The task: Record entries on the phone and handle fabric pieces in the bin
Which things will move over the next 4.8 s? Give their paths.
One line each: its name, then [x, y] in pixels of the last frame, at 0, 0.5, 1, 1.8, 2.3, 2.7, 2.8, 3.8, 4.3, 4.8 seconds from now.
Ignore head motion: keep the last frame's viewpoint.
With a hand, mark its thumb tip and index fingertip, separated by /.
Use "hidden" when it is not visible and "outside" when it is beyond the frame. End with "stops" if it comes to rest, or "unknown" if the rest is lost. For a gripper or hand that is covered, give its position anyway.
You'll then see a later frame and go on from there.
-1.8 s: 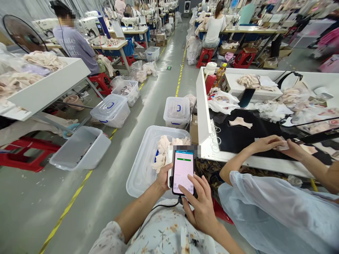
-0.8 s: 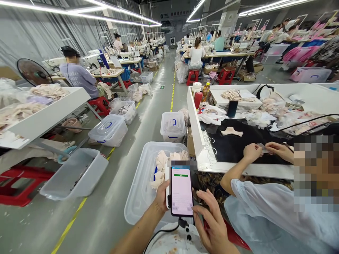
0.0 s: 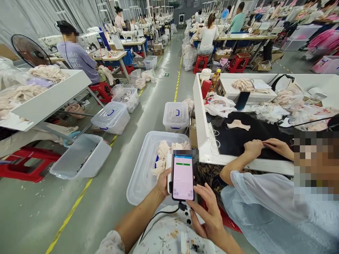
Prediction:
right hand: [197, 208]/[189, 202] [192, 207]/[183, 199] [189, 205]/[180, 198] [192, 204]/[185, 200] [188, 202]/[178, 194] [192, 203]/[183, 197] [191, 203]/[182, 197] [193, 203]/[184, 197] [192, 202]/[189, 204] [187, 201]/[178, 195]

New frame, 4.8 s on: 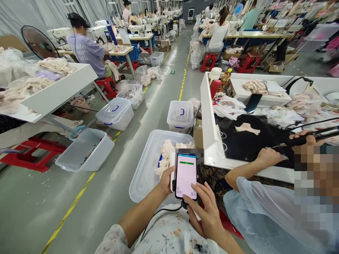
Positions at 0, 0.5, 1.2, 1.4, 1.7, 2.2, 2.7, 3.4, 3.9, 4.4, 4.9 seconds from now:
black smartphone with pink screen: [186, 176] [186, 176] [190, 177] [190, 177] [191, 176] [192, 173] [192, 173] [192, 174] [193, 176] [197, 181] [197, 182]
white power bank: [173, 175] [172, 176] [175, 175] [177, 174] [177, 173] [179, 171] [179, 171] [179, 172] [180, 173] hidden hidden
left hand: [175, 166]/[191, 167] [175, 167]/[190, 167] [178, 167]/[193, 169] [179, 167]/[193, 167] [180, 166]/[193, 168] [181, 164]/[196, 167] [182, 163]/[197, 166] [182, 164]/[196, 166] [183, 166]/[197, 168] [187, 171]/[199, 173] [186, 172]/[198, 174]
right hand: [194, 205]/[185, 198] [194, 207]/[188, 200] [205, 202]/[198, 194] [206, 199]/[199, 190] [203, 195]/[197, 185] [206, 199]/[199, 190] [209, 202]/[200, 193] [211, 204]/[205, 195] [213, 197]/[208, 191] [210, 184]/[205, 173] [208, 181]/[203, 171]

